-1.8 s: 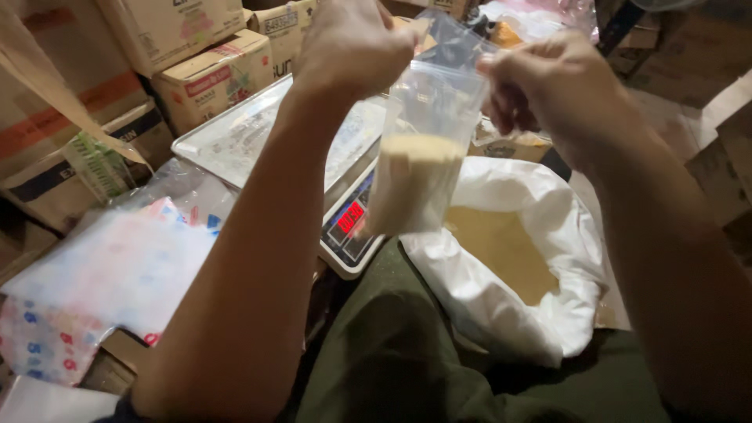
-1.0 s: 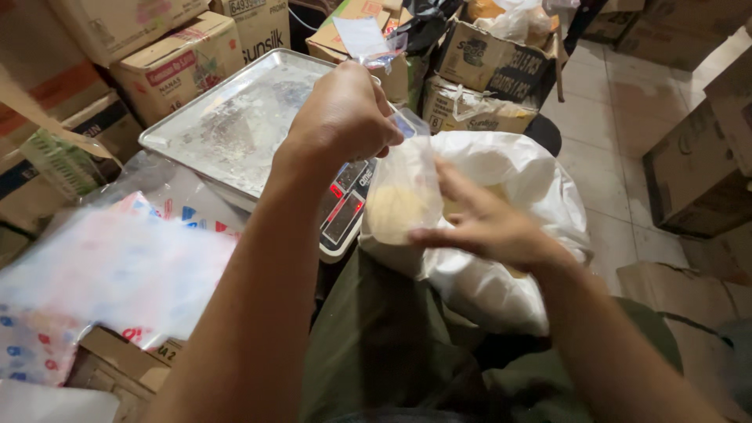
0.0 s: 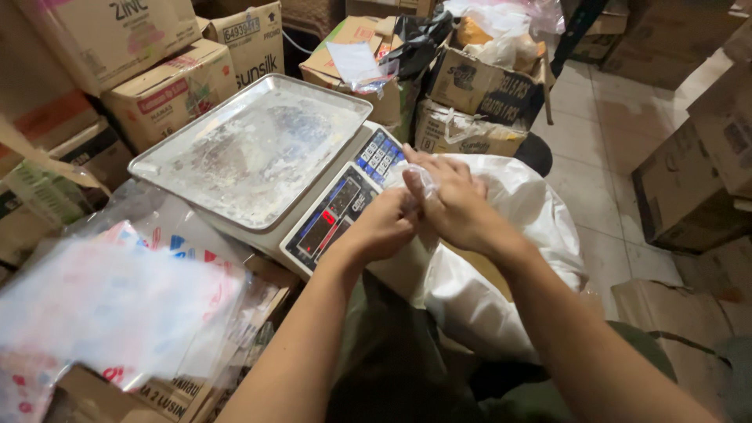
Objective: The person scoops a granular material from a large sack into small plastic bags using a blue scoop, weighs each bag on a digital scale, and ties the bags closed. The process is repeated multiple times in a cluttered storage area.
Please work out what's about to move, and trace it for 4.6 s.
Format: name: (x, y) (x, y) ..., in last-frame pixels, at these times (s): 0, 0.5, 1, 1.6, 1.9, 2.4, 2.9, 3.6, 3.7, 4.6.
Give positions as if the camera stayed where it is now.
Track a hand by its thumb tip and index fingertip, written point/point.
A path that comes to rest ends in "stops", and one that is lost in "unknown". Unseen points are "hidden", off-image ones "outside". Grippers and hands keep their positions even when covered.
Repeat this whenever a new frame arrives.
clear plastic bag of granules: (405, 256) (401, 260) (396, 259) (385, 257) (382, 258) (413, 252) (408, 252) (570, 180) (602, 169) (430, 227)
left hand: (414, 221)/(416, 223) (419, 196)/(427, 203) (413, 185)/(399, 213) (406, 195)/(392, 216) (401, 203)/(388, 221) (438, 206)/(443, 223) (422, 190)/(427, 213) (578, 68)/(587, 68) (580, 47)/(592, 42) (432, 165)/(439, 155)
right hand: (412, 177)/(406, 152) (419, 171)/(394, 181) (420, 171)/(408, 189) (397, 191)/(390, 218) (392, 202)/(385, 229) (465, 129)/(469, 130) (439, 198)/(433, 195) (607, 124)/(584, 132) (569, 109)/(558, 103) (459, 153)/(438, 160)

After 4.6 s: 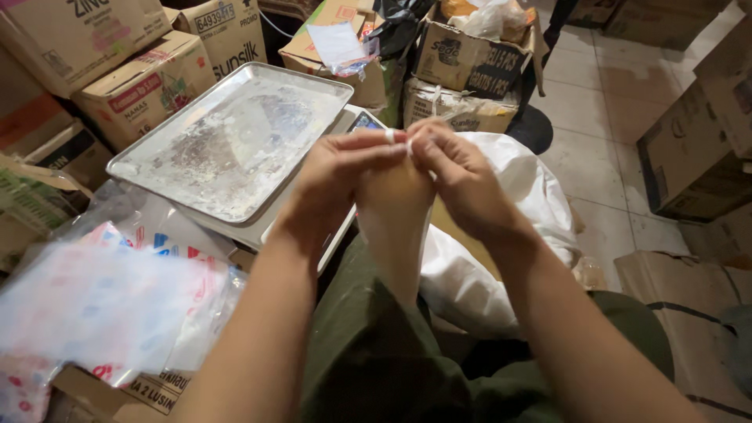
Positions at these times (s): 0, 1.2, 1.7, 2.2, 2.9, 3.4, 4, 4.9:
clear plastic bag of granules: (395, 217) (375, 251) (373, 244) (379, 237) (376, 239) (382, 244) (402, 239) (615, 247)
left hand: (391, 152)/(401, 141) (365, 183)/(345, 167) (360, 188)/(342, 170) (388, 191)/(378, 199) (398, 180)/(387, 178) (392, 190)/(397, 185) (408, 198)/(420, 194) (606, 173)/(615, 188)
right hand: (420, 137)/(399, 146) (380, 200)/(385, 194) (388, 193)/(372, 190) (396, 197)/(387, 185) (391, 195)/(384, 199) (396, 168)/(397, 188) (426, 151)/(419, 188) (608, 287)/(578, 248)

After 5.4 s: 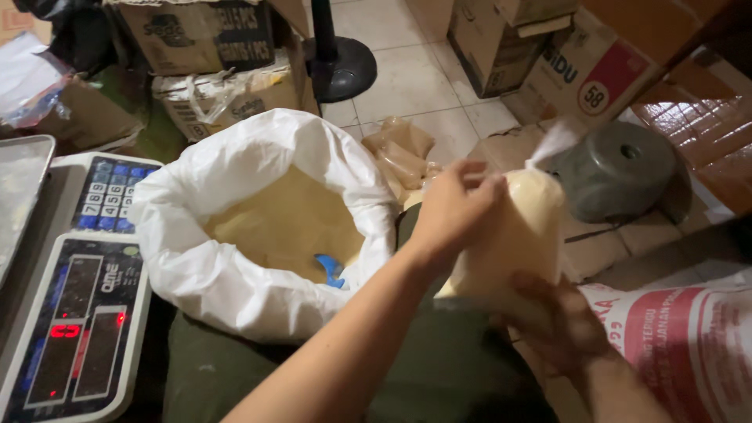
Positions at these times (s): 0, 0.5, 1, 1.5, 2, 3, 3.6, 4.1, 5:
clear plastic bag of granules: (511, 241) (523, 237) (498, 207) (483, 209) (483, 209) hidden hidden hidden hidden
left hand: (498, 178)/(483, 165) (530, 253)/(523, 250) (534, 259)/(531, 258) (523, 260)/(523, 257) (501, 249)/(503, 247) (250, 272)/(258, 257) outside outside outside
right hand: (524, 275)/(505, 255) (521, 254)/(511, 241) (473, 219)/(469, 208) (482, 239)/(473, 237) (507, 215)/(500, 210) (451, 206)/(441, 200) (144, 353)/(140, 347) outside outside

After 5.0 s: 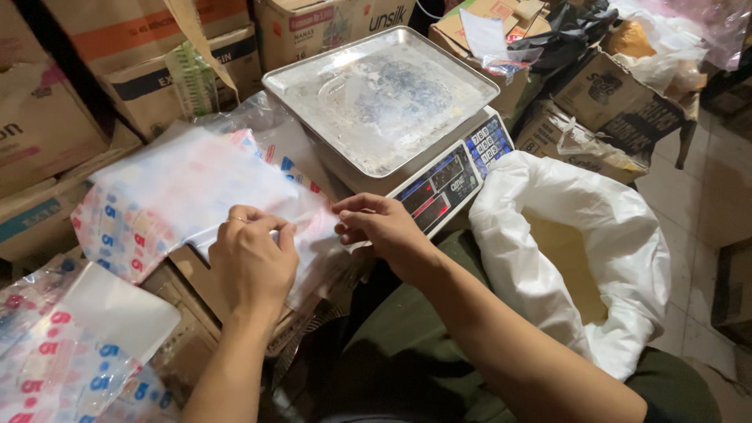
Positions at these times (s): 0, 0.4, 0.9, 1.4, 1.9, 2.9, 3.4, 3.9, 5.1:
clear plastic bag: (294, 241) (301, 237) (312, 212) (342, 198) (361, 203) (420, 227) (451, 209) (494, 210) (537, 215)
left hand: (291, 229)/(284, 231) (290, 203)/(284, 207) (339, 213)/(335, 219) (375, 209)/(374, 215) (361, 205)/(369, 203) (385, 178)/(393, 191) (421, 191)/(417, 162) (490, 221)/(510, 198) (515, 212)/(533, 199)
right hand: (342, 215)/(335, 212) (327, 210)/(319, 205) (342, 228)/(344, 228) (379, 218)/(391, 229) (416, 214)/(406, 204) (468, 194)/(453, 197) (488, 217)/(480, 207) (495, 239)/(498, 196) (490, 247)/(492, 222)

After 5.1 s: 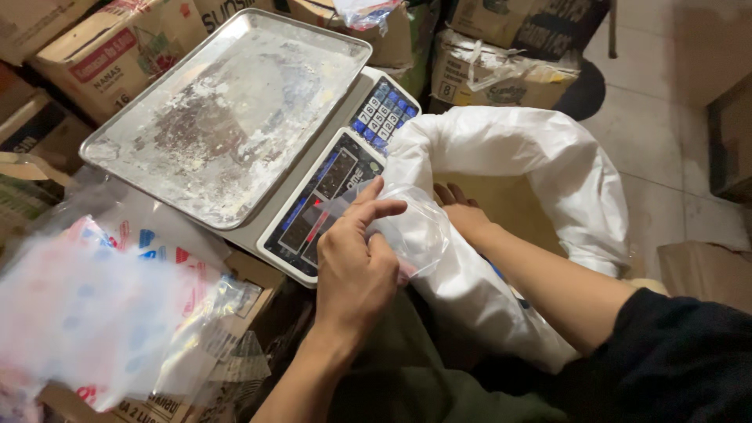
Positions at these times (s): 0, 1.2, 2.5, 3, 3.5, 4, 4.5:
clear plastic bag: (405, 233) (418, 226) (414, 214) (412, 219) (409, 224) (405, 230) (405, 231)
left hand: (375, 241)/(399, 211) (387, 232)/(412, 204) (386, 221)/(410, 196) (382, 228)/(404, 200) (380, 236)/(403, 207) (373, 238)/(399, 210) (374, 237)/(401, 205)
right hand: (427, 231)/(424, 200) (470, 222)/(519, 197) (463, 203)/(468, 167) (465, 227)/(452, 180) (459, 268)/(449, 265) (481, 253)/(471, 241) (507, 251)/(467, 233)

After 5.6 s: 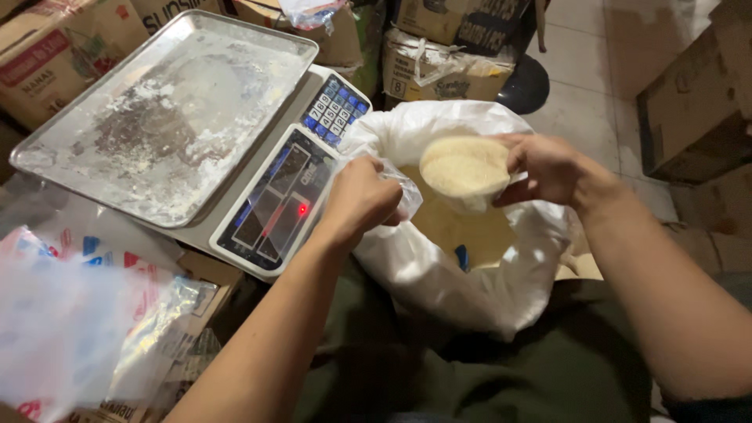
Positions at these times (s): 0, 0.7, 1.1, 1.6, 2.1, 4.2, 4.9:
clear plastic bag: (397, 194) (439, 208) (450, 216) (477, 201) (475, 204) (455, 175) (413, 150)
clear plastic cup: (465, 172) (489, 176) (507, 175) (543, 145) (552, 123) (598, 92) (465, 223)
left hand: (383, 189)/(391, 180) (440, 183)/(446, 179) (452, 187)/(457, 186) (482, 169)/(491, 143) (486, 150)/(489, 118) (446, 126)/(455, 62) (392, 64)/outside
right hand: (507, 171)/(479, 142) (520, 163)/(507, 143) (505, 144)/(530, 134) (526, 112)/(577, 89) (546, 86)/(651, 44) (626, 57)/(680, 33) (444, 224)/(484, 169)

